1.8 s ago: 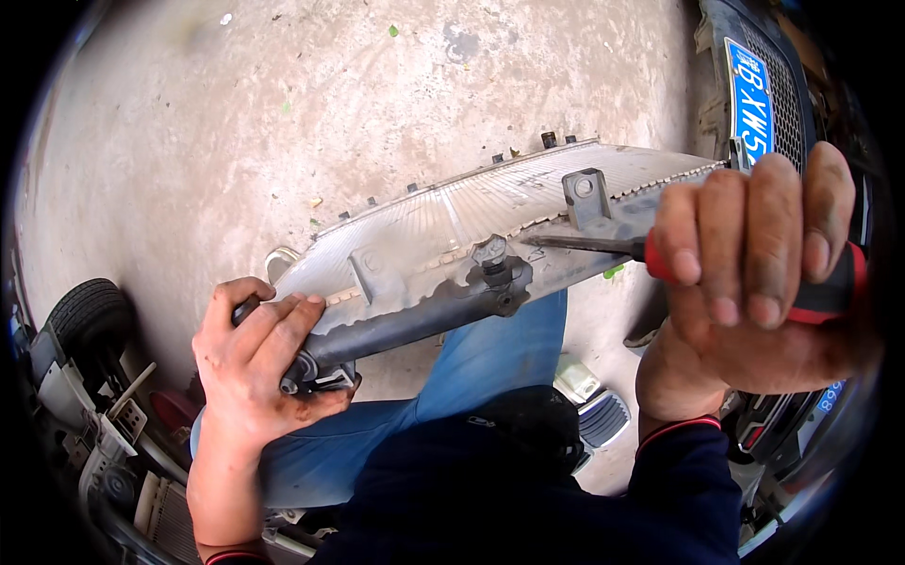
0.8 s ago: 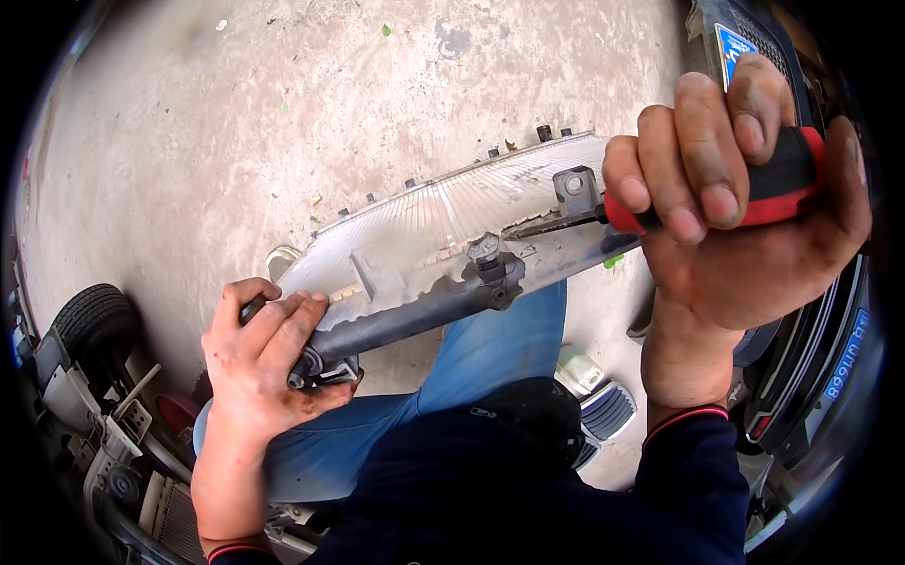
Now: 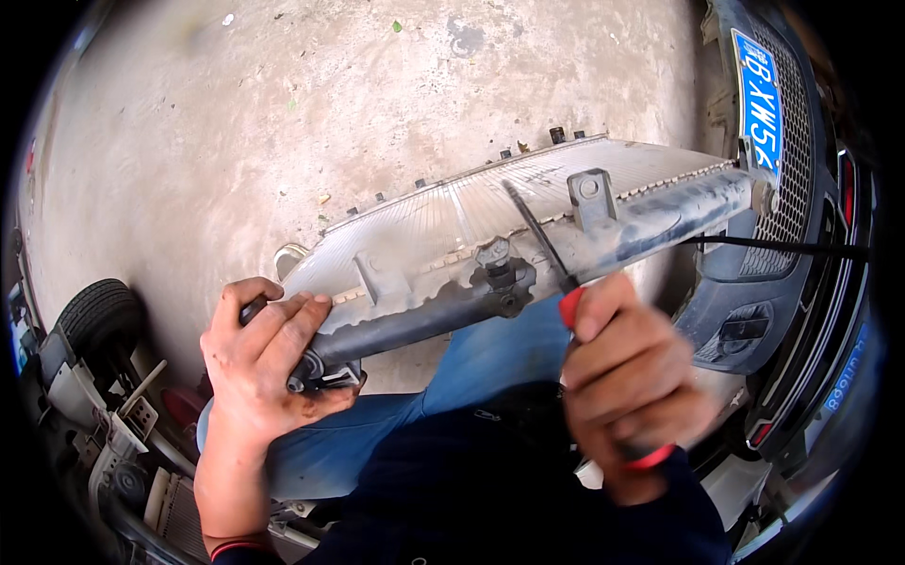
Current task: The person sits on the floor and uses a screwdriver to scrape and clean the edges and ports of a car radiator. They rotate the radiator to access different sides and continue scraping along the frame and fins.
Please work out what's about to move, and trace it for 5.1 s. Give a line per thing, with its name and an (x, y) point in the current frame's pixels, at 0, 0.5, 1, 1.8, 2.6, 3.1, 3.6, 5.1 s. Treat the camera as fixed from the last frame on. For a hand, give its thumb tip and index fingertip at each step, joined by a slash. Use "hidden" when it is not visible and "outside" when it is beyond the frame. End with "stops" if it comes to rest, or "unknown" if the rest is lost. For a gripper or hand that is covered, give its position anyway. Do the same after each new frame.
car radiator: (502, 233) (468, 258) (453, 273) (418, 278) (410, 277) (395, 280) (383, 270) (405, 277)
red and black screwdriver: (577, 308) (643, 236) (629, 342) (642, 176) (720, 157) (477, 298) (549, 323) (506, 376)
left hand: (337, 360)/(303, 274) (339, 360)/(299, 277) (333, 364)/(287, 281) (304, 320)/(260, 247) (286, 307)/(241, 240) (277, 300)/(237, 238) (261, 285)/(227, 225) (261, 301)/(232, 249)
right hand: (649, 492)/(639, 414) (866, 190)/(786, 178) (763, 494)/(740, 425) (792, 91)/outside unknown

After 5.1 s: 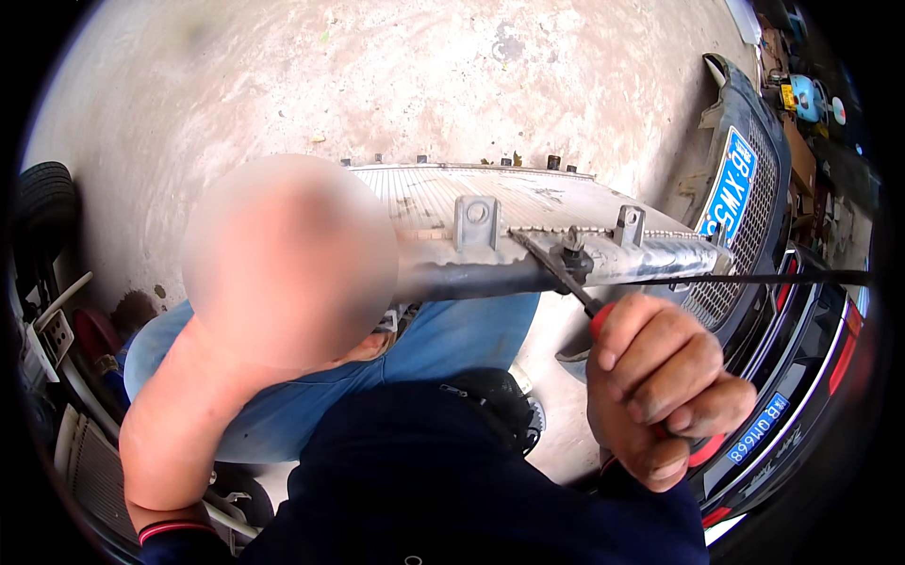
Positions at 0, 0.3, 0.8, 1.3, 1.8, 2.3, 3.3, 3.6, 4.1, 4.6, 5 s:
car radiator: (495, 226) (489, 232) (500, 221) (506, 228) (465, 238) (430, 251) (429, 265) (408, 265) (381, 251) (406, 179) (404, 170)
red and black screwdriver: (605, 319) (635, 277) (599, 312) (647, 301) (656, 270) (646, 253) (601, 355) (607, 358) (608, 366) (540, 135) (488, 118)
left hand: (320, 202)/(280, 135) (318, 198)/(278, 131) (328, 166)/(291, 101) (333, 194)/(296, 121) (328, 223)/(289, 150) (319, 250)/(280, 182) (329, 301)/(295, 267) (324, 304)/(301, 277) (309, 278)/(286, 260) (300, 245)/(272, 229) (311, 182)/(320, 177)
right hand: (650, 489)/(679, 427) (779, 344)/(749, 309) (596, 475)/(620, 432) (714, 392)/(704, 350) (751, 283)/(720, 264) (704, 235)/(670, 221) (623, 359)/(600, 323) (627, 362)/(609, 319) (599, 382)/(609, 330) (536, 164)/(557, 134) (490, 129)/(517, 99)

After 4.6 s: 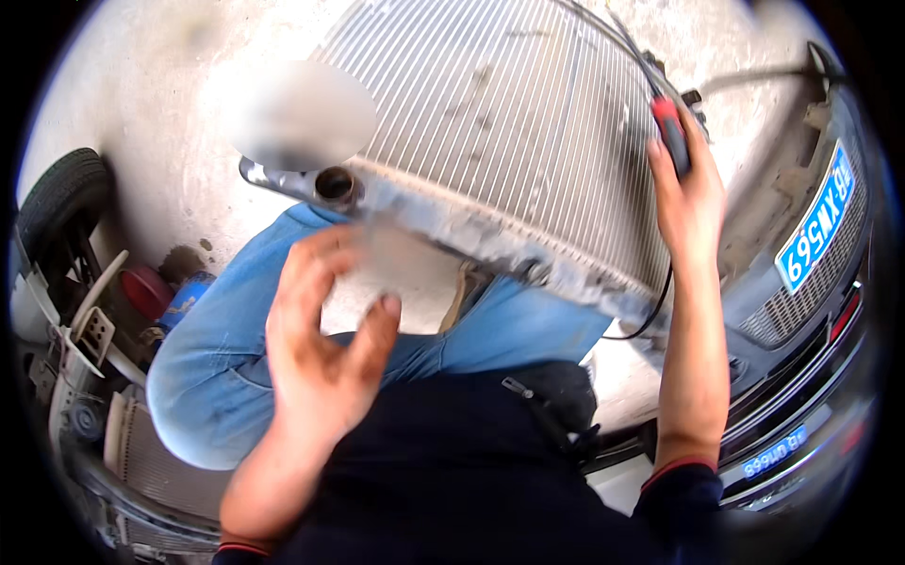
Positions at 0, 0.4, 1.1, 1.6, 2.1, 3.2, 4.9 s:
car radiator: (488, 134) (487, 131) (578, 229) (573, 278) (628, 287) (739, 110) (798, 159)
red and black screwdriver: (662, 106) (594, 67) (757, 260) (844, 324) hidden outside outside
left hand: (347, 270)/(311, 230) (359, 158)/(374, 140) (549, 417)/(575, 336) (521, 466)/(546, 331) (357, 393)/(278, 360) (225, 157)/outside (386, 145)/(343, 95)
right hand: (653, 142)/(680, 108) (597, 82)/(631, 48) (729, 314)/(767, 277) (818, 320)/(834, 289) unknown

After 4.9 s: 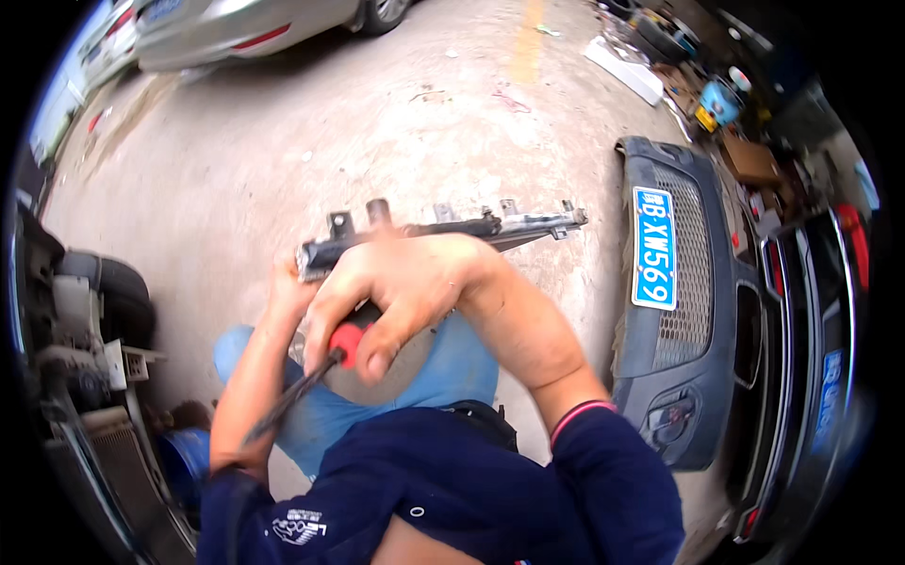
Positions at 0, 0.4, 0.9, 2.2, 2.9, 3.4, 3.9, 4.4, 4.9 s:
car radiator: (445, 230) (405, 239) (388, 303) (330, 298) (361, 312) (366, 315) (365, 309) (367, 309) (362, 315)
red and black screwdriver: (339, 350) (422, 347) (567, 270) (481, 310) (447, 339) (451, 345) (452, 339) (451, 328) (452, 340)
left hand: (329, 269)/(322, 260) (338, 271)/(325, 259) (355, 343)/(352, 320) (361, 367)/(366, 357) (381, 410)/(414, 384) (395, 415)/(429, 397) (403, 414)/(433, 396) (412, 407)/(439, 391) (415, 414)/(438, 400)
right hand: (367, 392)/(302, 357) (421, 364)/(392, 330) (581, 311)/(598, 273) (503, 328)/(514, 305) (474, 376)/(453, 340) (473, 388)/(456, 343) (468, 385)/(459, 337) (466, 368)/(457, 322) (460, 366)/(467, 339)

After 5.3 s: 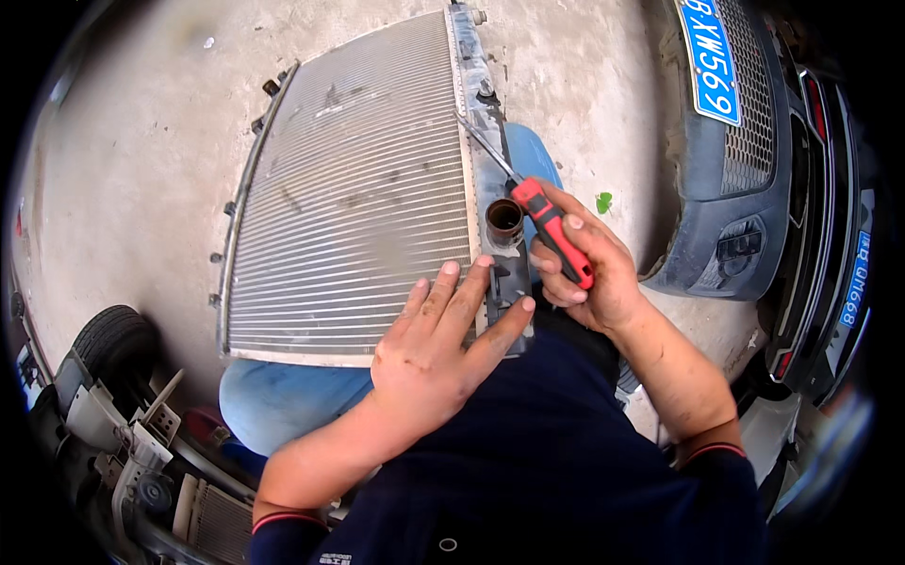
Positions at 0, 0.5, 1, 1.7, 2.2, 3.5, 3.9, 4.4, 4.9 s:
car radiator: (371, 191) (376, 191) (362, 201) (352, 203) (336, 165) (340, 173) (336, 169) (372, 150) (420, 168)
red and black screwdriver: (529, 198) (527, 200) (488, 168) (533, 217) (498, 182) (511, 157) (513, 161) (582, 100) (651, 87)
left hand: (479, 332)/(524, 300) (483, 332)/(524, 301) (496, 337)/(530, 300) (493, 333)/(522, 300) (456, 289)/(484, 259) (436, 300)/(475, 267) (428, 309)/(469, 264) (375, 389)/(333, 329) (426, 333)/(449, 297)
right hand: (570, 228)/(531, 198) (571, 263)/(550, 191) (564, 259)/(539, 190) (549, 249)/(548, 196) (540, 199)/(497, 180) (558, 182)/(521, 142) (561, 200)/(525, 144) (601, 170)/(586, 93) (703, 133)/(725, 83)

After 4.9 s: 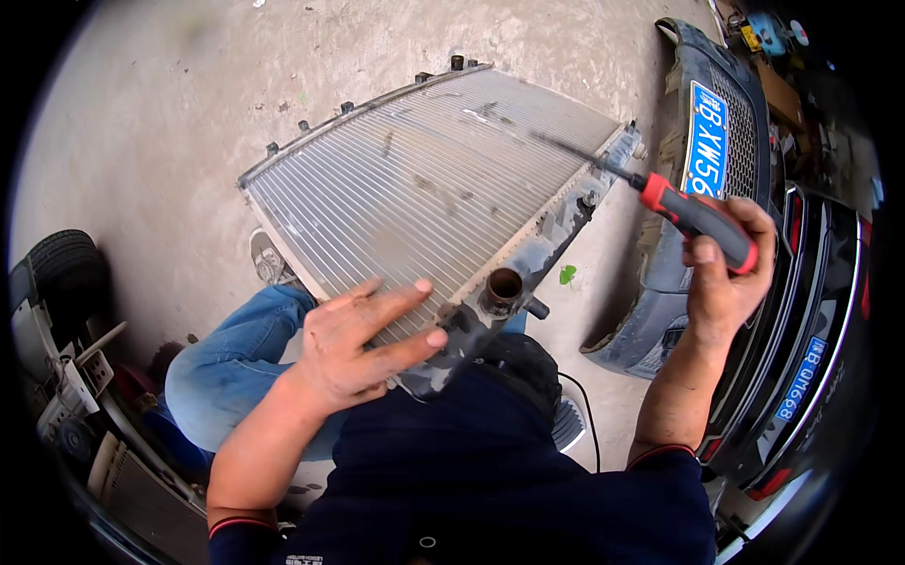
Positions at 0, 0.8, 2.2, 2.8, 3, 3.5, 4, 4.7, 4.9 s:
car radiator: (438, 205) (384, 217) (326, 226) (320, 208) (307, 208) (319, 205) (321, 214) (312, 214) (312, 207)
red and black screwdriver: (658, 194) (456, 147) (270, 219) (309, 258) (310, 173) (309, 228) (274, 196) (273, 180) (271, 227)
left hand: (399, 357)/(437, 329) (391, 333)/(362, 295) (353, 313)/(291, 237) (324, 304)/(279, 234) (324, 310)/(272, 239) (331, 310)/(281, 242) (330, 311)/(284, 244) (337, 313)/(284, 243) (329, 312)/(280, 242)
right hand: (689, 243)/(719, 203) (412, 143)/(429, 7) unknown

